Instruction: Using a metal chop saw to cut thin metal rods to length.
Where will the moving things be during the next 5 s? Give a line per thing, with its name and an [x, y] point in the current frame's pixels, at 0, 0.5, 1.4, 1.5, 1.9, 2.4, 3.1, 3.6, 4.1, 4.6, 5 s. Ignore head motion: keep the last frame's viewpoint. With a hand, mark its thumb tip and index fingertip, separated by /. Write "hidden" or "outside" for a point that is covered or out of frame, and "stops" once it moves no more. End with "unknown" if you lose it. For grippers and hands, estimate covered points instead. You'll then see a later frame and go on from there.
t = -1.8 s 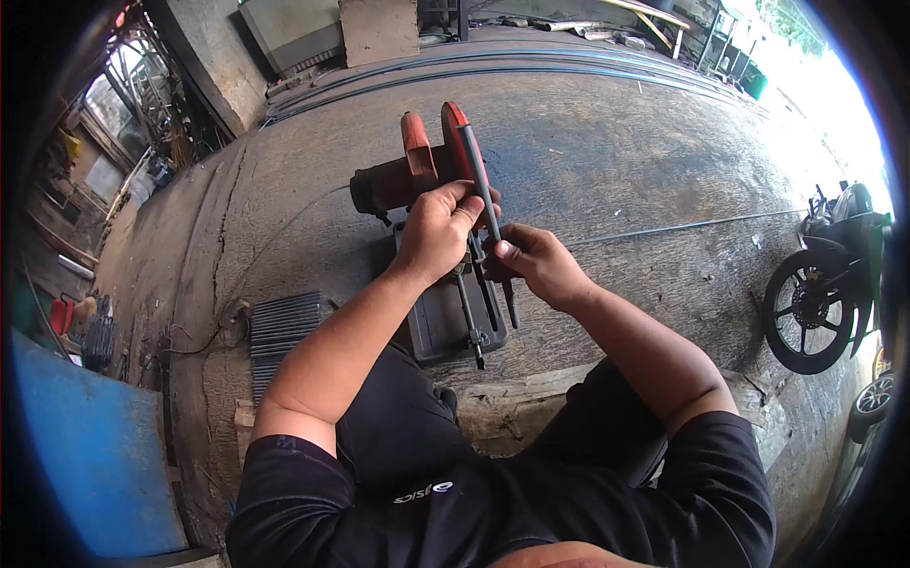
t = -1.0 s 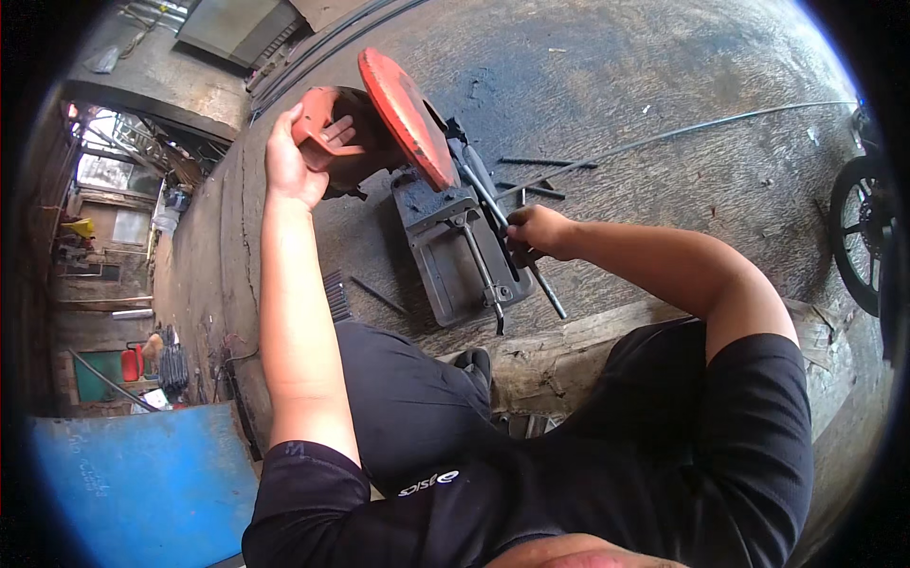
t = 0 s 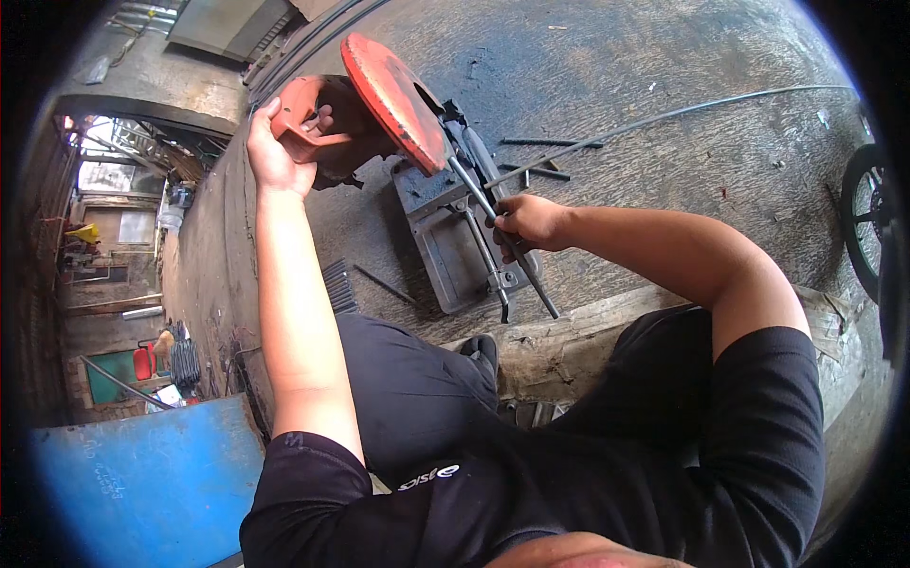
right hand: [495, 220]/[491, 227] [496, 221]/[497, 225] [494, 224]/[498, 221] [494, 223]/[498, 220] [494, 224]/[502, 215] [496, 224]/[503, 209] [498, 227]/[505, 202] [499, 223]/[506, 201] [499, 214]/[504, 212] [503, 213]/[498, 216] [500, 204]/[496, 207]

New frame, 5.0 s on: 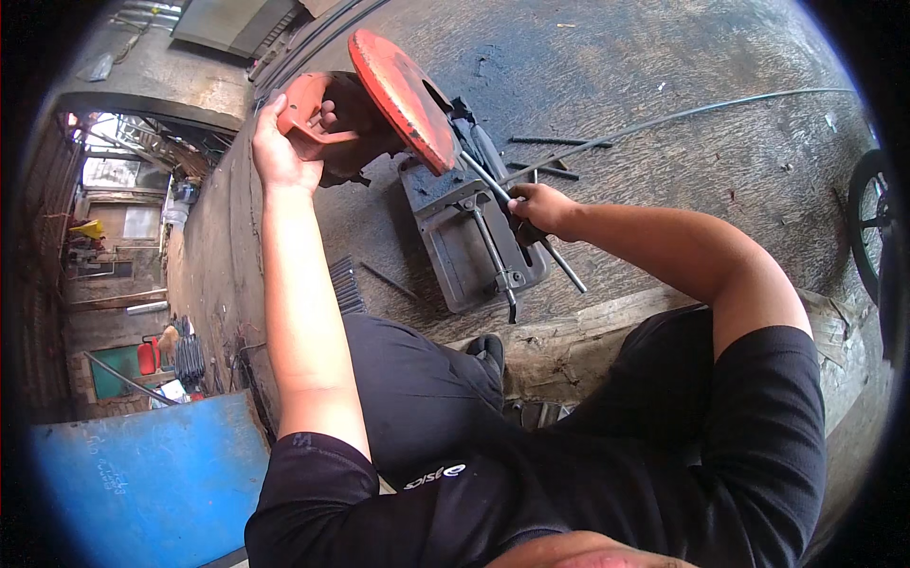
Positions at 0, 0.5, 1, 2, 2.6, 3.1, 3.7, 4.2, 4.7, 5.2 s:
short metal rod: [523, 219] [517, 225] [519, 227] [527, 214] [518, 224] [523, 221] [528, 208] [525, 210] [529, 204] [557, 121]
right hand: [509, 204]/[505, 206] [503, 205]/[498, 212] [499, 211]/[502, 212] [508, 195]/[509, 204] [498, 201]/[494, 211] [494, 200]/[499, 205] [504, 191]/[510, 194] [500, 191]/[502, 195] [503, 183]/[508, 193] [511, 128]/[523, 126]

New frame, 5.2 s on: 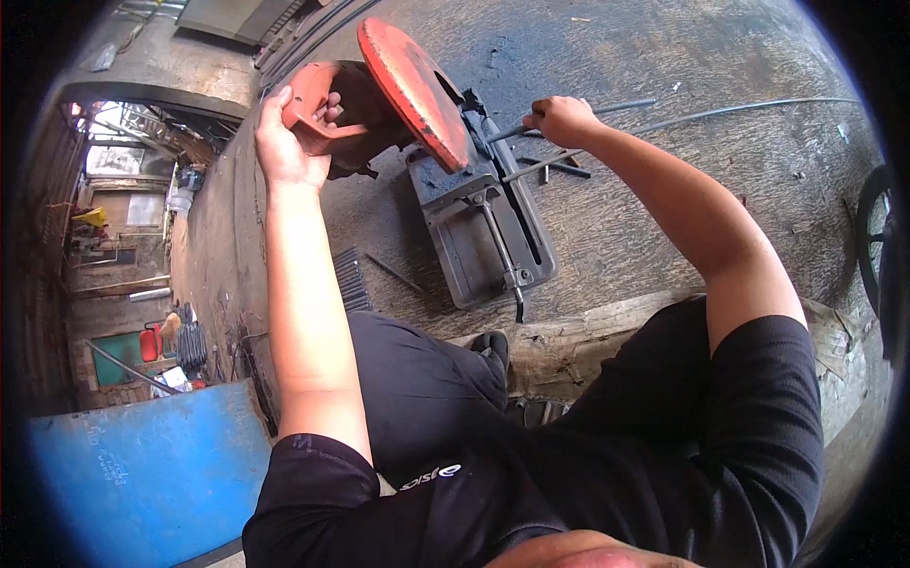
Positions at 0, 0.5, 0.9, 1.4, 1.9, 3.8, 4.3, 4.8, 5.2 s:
short metal rod: [572, 118] [551, 115] [551, 118] [550, 118] [551, 117] [552, 116] [551, 117] [550, 117] [563, 116]
right hand: [525, 123]/[537, 121] [504, 129]/[518, 126] [505, 130]/[515, 127] [502, 131]/[516, 128] [501, 130]/[515, 127] [503, 130]/[516, 129] [503, 130]/[515, 129] [503, 130]/[515, 128] [515, 125]/[527, 124]

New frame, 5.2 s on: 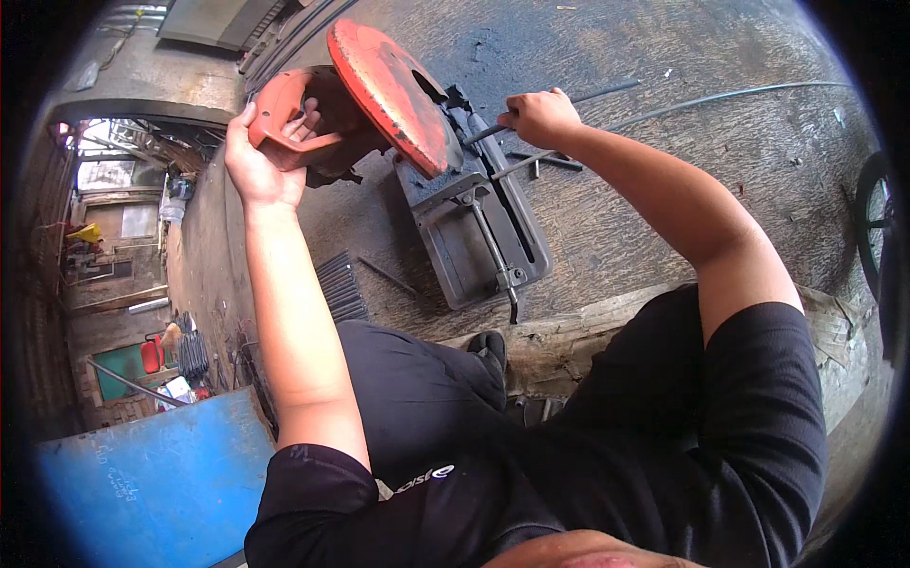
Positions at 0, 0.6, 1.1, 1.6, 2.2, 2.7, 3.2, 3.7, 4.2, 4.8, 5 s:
short metal rod: [550, 109] [539, 111] [538, 112] [539, 111] [538, 115] [559, 102] [444, 244] [386, 277] [362, 286] [358, 313] [359, 314]
left hand: [249, 107]/[290, 88] [247, 106]/[287, 87] [246, 106]/[288, 86] [246, 107]/[286, 87] [248, 107]/[288, 87] [263, 98]/[292, 89] [288, 205]/[313, 161] [326, 248]/[344, 234] [228, 257]/[295, 204] [202, 271]/[307, 198] [206, 267]/[303, 197]
right hand: [501, 121]/[513, 120] [488, 128]/[502, 127] [487, 129]/[502, 127] [487, 130]/[504, 127] [491, 131]/[506, 128] [532, 82]/[537, 107] [418, 161]/[421, 210] [394, 291]/[401, 267] [395, 299]/[416, 289] [390, 318]/[399, 311] [393, 321]/[412, 313]

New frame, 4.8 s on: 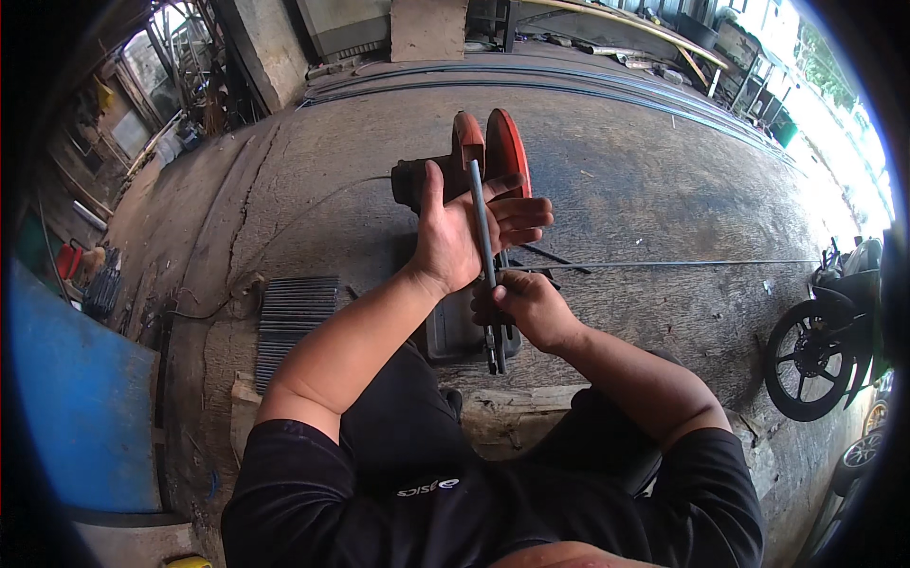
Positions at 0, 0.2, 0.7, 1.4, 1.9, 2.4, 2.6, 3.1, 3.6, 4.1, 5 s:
short metal rod: [489, 267] [487, 269] [492, 268] [580, 217] [527, 213] [508, 241] [511, 244] [480, 268] [485, 255] [346, 245] [272, 387]
left hand: [416, 162]/[529, 184] [420, 164]/[531, 182] [424, 165]/[533, 191] [455, 170]/[511, 180] [522, 211]/[525, 205] [523, 213]/[507, 217] [462, 172]/[507, 188] [418, 164]/[519, 179] [459, 185]/[494, 191] [314, 178]/[317, 189] [260, 376]/[266, 382]
right hand: [490, 288]/[483, 293] [486, 294]/[491, 298] [493, 289]/[491, 297] [598, 196]/[585, 201] [552, 225]/[529, 238] [508, 276]/[516, 269] [506, 282]/[504, 276] [488, 307]/[483, 291] [484, 284]/[488, 279] [364, 261]/[368, 240] [295, 389]/[298, 382]

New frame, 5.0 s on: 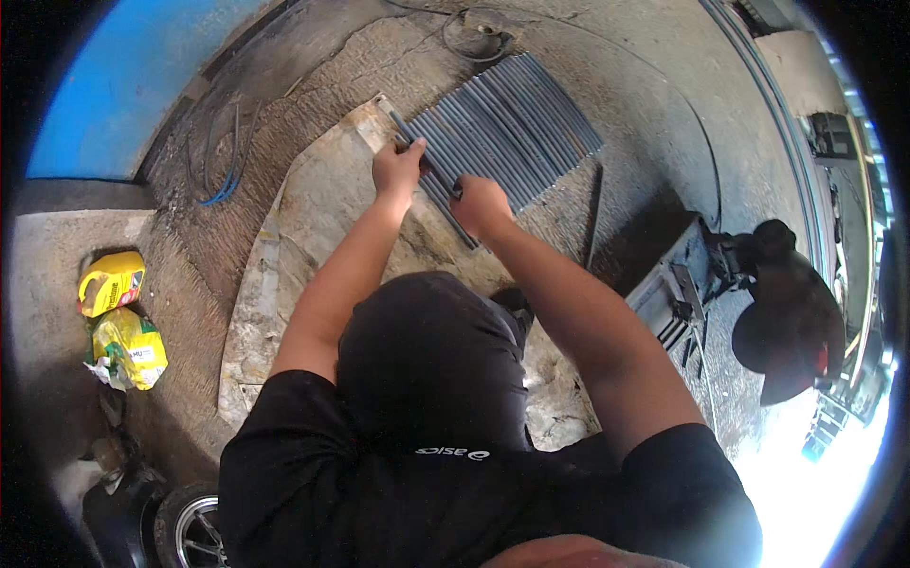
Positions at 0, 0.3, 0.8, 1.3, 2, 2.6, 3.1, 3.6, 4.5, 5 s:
short metal rod: [435, 176] [422, 191] [423, 192] [425, 199] [425, 199] [425, 199] [425, 199] [425, 199] hidden hidden
short metal rod: [593, 217] [593, 217] [593, 217] [593, 217] [593, 217] [593, 217] [584, 222] [591, 204] [707, 243] [662, 260]
left hand: [423, 140]/[419, 149] [407, 169]/[405, 181] [409, 170]/[404, 183] [412, 168]/[405, 183] [414, 169]/[409, 184] [589, 213]/[574, 219] [587, 219]/[565, 217] [593, 209]/[575, 210] [716, 226]/[687, 215] [661, 241]/[649, 249]
right hand: [454, 201]/[462, 193] [441, 217]/[444, 212] [445, 213]/[444, 211] [468, 211]/[473, 204] [461, 219]/[473, 214] [589, 224]/[584, 236] [581, 248]/[576, 260] [597, 228]/[578, 237] [687, 259]/[689, 254] [672, 266]/[661, 266]

